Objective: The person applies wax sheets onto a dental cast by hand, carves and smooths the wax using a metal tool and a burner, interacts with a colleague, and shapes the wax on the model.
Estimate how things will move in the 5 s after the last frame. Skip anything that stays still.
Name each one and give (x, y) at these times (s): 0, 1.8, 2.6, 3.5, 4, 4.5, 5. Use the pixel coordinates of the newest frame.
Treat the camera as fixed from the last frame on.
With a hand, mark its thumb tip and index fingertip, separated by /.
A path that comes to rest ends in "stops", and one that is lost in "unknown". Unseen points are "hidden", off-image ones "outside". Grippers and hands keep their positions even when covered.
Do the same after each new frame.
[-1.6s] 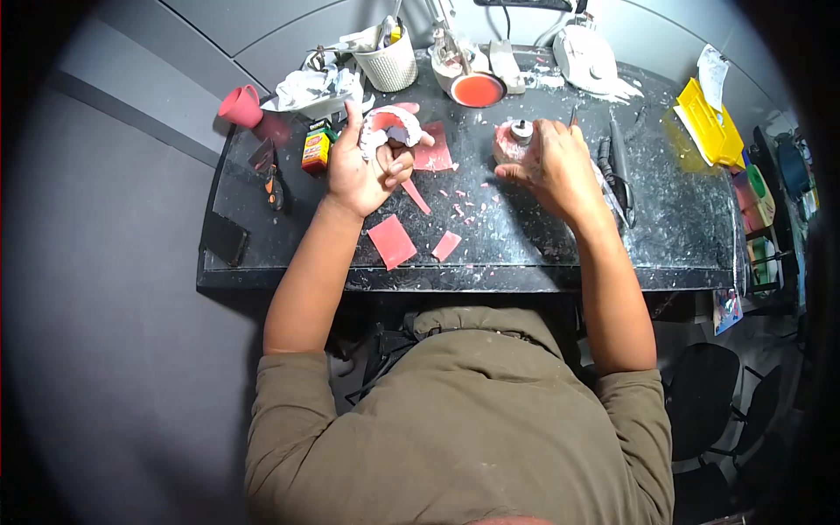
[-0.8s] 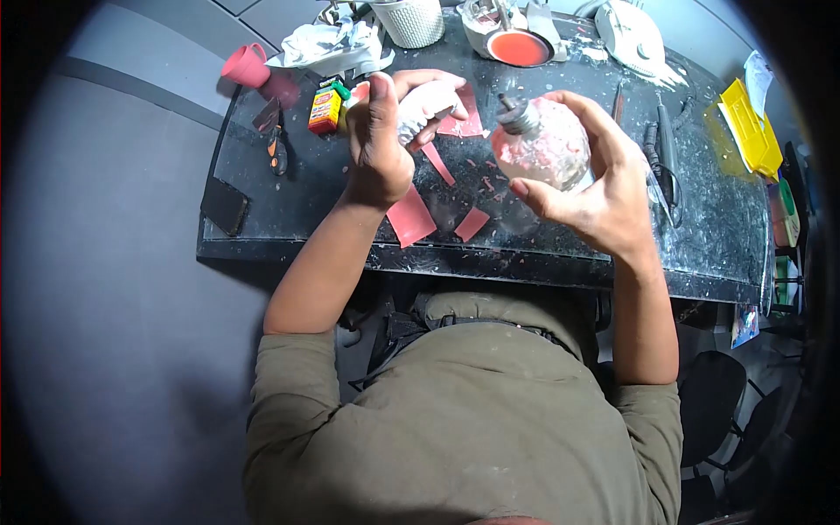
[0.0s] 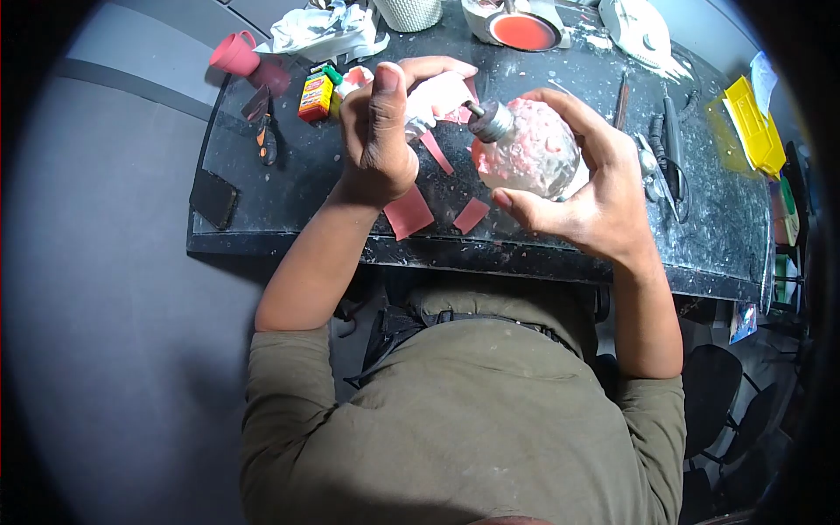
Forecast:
white dental cast with pink wax: (436, 100) (435, 99) (441, 99) (437, 85) (443, 86) (445, 88) (426, 81)
left hand: (378, 67)/(458, 76) (379, 64)/(458, 73) (391, 62)/(462, 73) (391, 62)/(445, 62) (428, 101)/(444, 54) (440, 110)/(442, 52) (377, 54)/(440, 47)
right hand: (503, 197)/(529, 106) (503, 196)/(530, 107) (498, 200)/(529, 110) (513, 182)/(548, 107) (499, 191)/(534, 113) (504, 186)/(540, 109) (510, 189)/(542, 116)

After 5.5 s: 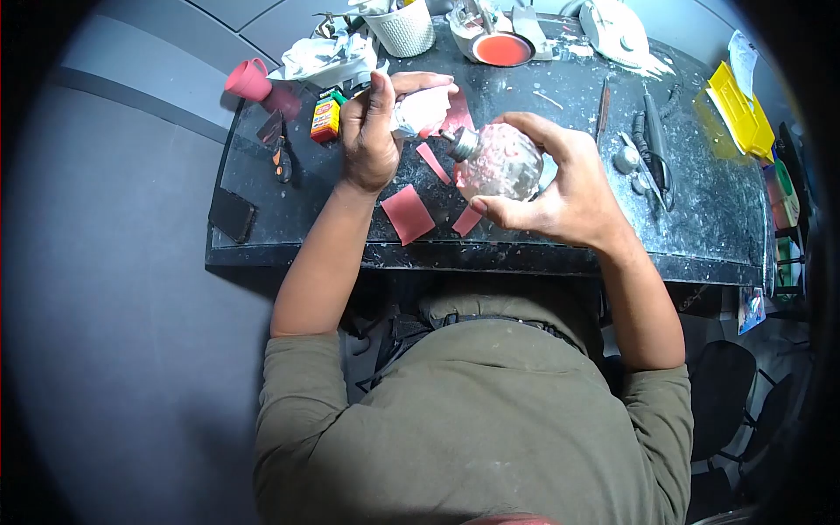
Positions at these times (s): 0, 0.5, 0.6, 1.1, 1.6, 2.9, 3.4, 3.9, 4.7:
round wax-coated glass spirit burner: (499, 163) (501, 158) (497, 163) (497, 162) (507, 148) (502, 144) (529, 128) (505, 143) (508, 140)
left hand: (371, 75)/(440, 81) (370, 76)/(437, 82) (371, 76)/(438, 83) (373, 77)/(439, 83) (362, 73)/(432, 78) (387, 68)/(458, 83) (366, 69)/(454, 76) (371, 71)/(449, 80) (370, 69)/(461, 81)
right hand: (482, 205)/(501, 130) (482, 199)/(503, 130) (479, 202)/(499, 132) (480, 198)/(501, 134) (487, 181)/(511, 123) (480, 180)/(506, 118) (502, 149)/(523, 106) (481, 176)/(505, 125) (486, 169)/(511, 122)

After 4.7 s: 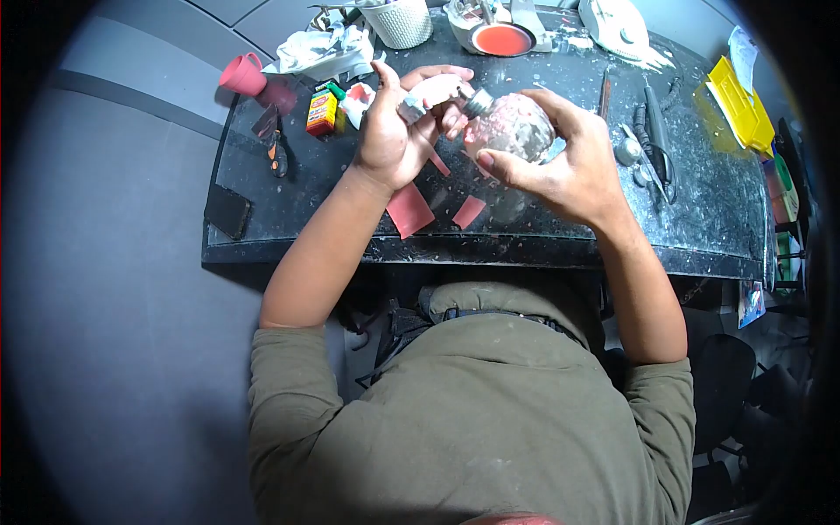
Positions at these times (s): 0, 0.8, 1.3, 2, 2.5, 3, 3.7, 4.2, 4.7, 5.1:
white dental cast with pink wax: (434, 92) (438, 95) (437, 97) (429, 96) (420, 85) (429, 94) (427, 98) (422, 96) (411, 99) (418, 127)
round wax-coated glass spirit burner: (509, 130) (496, 143) (503, 137) (506, 137) (534, 110) (501, 141) (515, 129) (518, 132) (539, 138) (540, 140)
left hand: (367, 59)/(460, 71) (375, 60)/(458, 72) (372, 59)/(455, 71) (359, 60)/(442, 62) (355, 59)/(445, 64) (358, 59)/(450, 70) (361, 60)/(449, 68) (355, 59)/(446, 67) (325, 63)/(442, 82) (328, 69)/(459, 107)
right hand: (487, 159)/(512, 112) (476, 178)/(499, 120) (480, 171)/(504, 116) (483, 168)/(511, 123) (507, 130)/(530, 92) (478, 174)/(506, 114) (490, 152)/(515, 116) (494, 152)/(525, 117) (525, 169)/(562, 112) (580, 112)/(618, 54)

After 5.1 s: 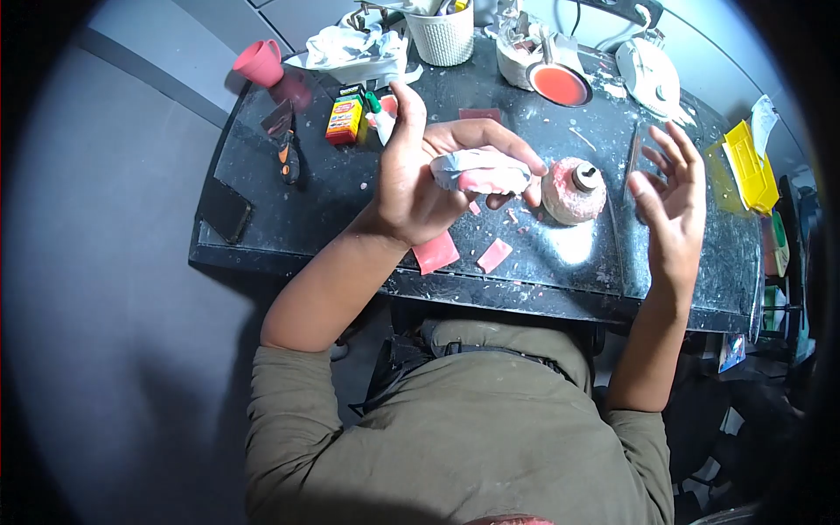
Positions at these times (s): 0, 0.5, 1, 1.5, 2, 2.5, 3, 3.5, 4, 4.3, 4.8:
white dental cast with pink wax: (480, 171) (476, 160) (427, 109) (423, 191) (420, 90) (415, 65) (423, 78) (461, 142) (458, 140) (476, 129) (475, 100)
left hand: (386, 80)/(529, 160) (384, 78)/(524, 151) (377, 62)/(465, 113) (385, 71)/(435, 203) (372, 59)/(461, 81) (348, 53)/(440, 51) (354, 50)/(452, 63) (453, 83)/(483, 146) (454, 89)/(466, 144) (474, 107)/(478, 125) (491, 137)/(468, 65)
right hand: (627, 179)/(668, 126) (669, 167)/(677, 145) (665, 166)/(666, 155) (660, 167)/(658, 158) (657, 167)/(654, 162) (651, 174)/(649, 172) (646, 177)/(645, 174) (642, 177)/(641, 175) (641, 179)/(641, 176) (648, 175)/(648, 171) (694, 181)/(702, 166)

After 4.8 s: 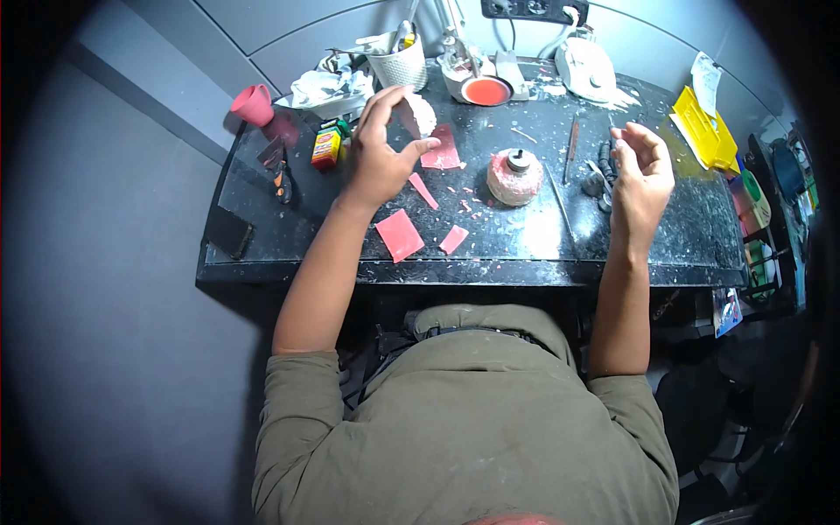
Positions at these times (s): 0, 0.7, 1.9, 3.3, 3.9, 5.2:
left hand: (435, 143)/(408, 89) (426, 132)/(397, 83) (425, 139)/(405, 82) (448, 116)/(429, 66) (466, 90)/(447, 44) (453, 86)/(432, 46)
right hand: (621, 141)/(626, 126) (604, 142)/(609, 138) unknown

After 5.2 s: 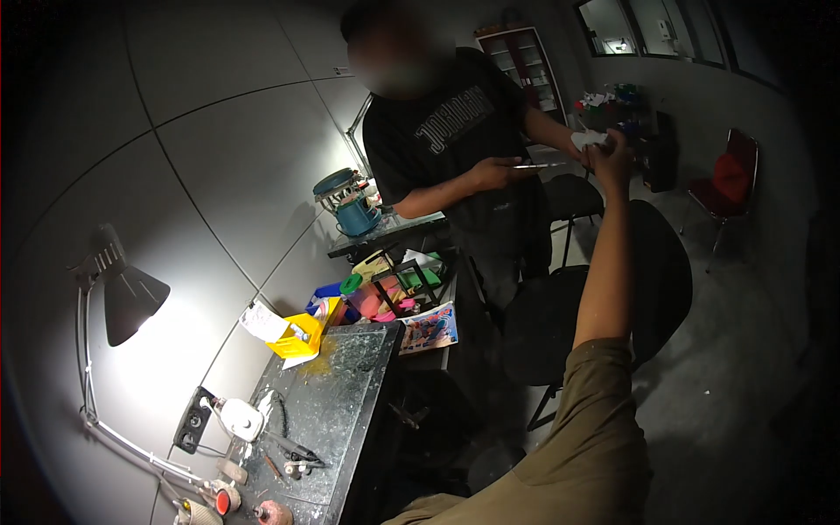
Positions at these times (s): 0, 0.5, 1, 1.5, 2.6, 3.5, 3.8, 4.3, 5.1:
plain white plaster dental model: (589, 139) (588, 163) (595, 171) (597, 174) (613, 160) hidden hidden hidden hidden
left hand: (219, 509)/(193, 500) (217, 510)/(193, 502) (217, 509)/(194, 500) (216, 511)/(193, 502) outside outside/(205, 524) outside outside outside
right hand: (592, 144)/(607, 130) (597, 172)/(608, 159) (609, 183)/(615, 166) (613, 185)/(618, 168) (590, 304)/(607, 285) (544, 393)/(559, 367) (534, 399)/(543, 376) (394, 434)/(390, 428) (316, 499)/(302, 486)

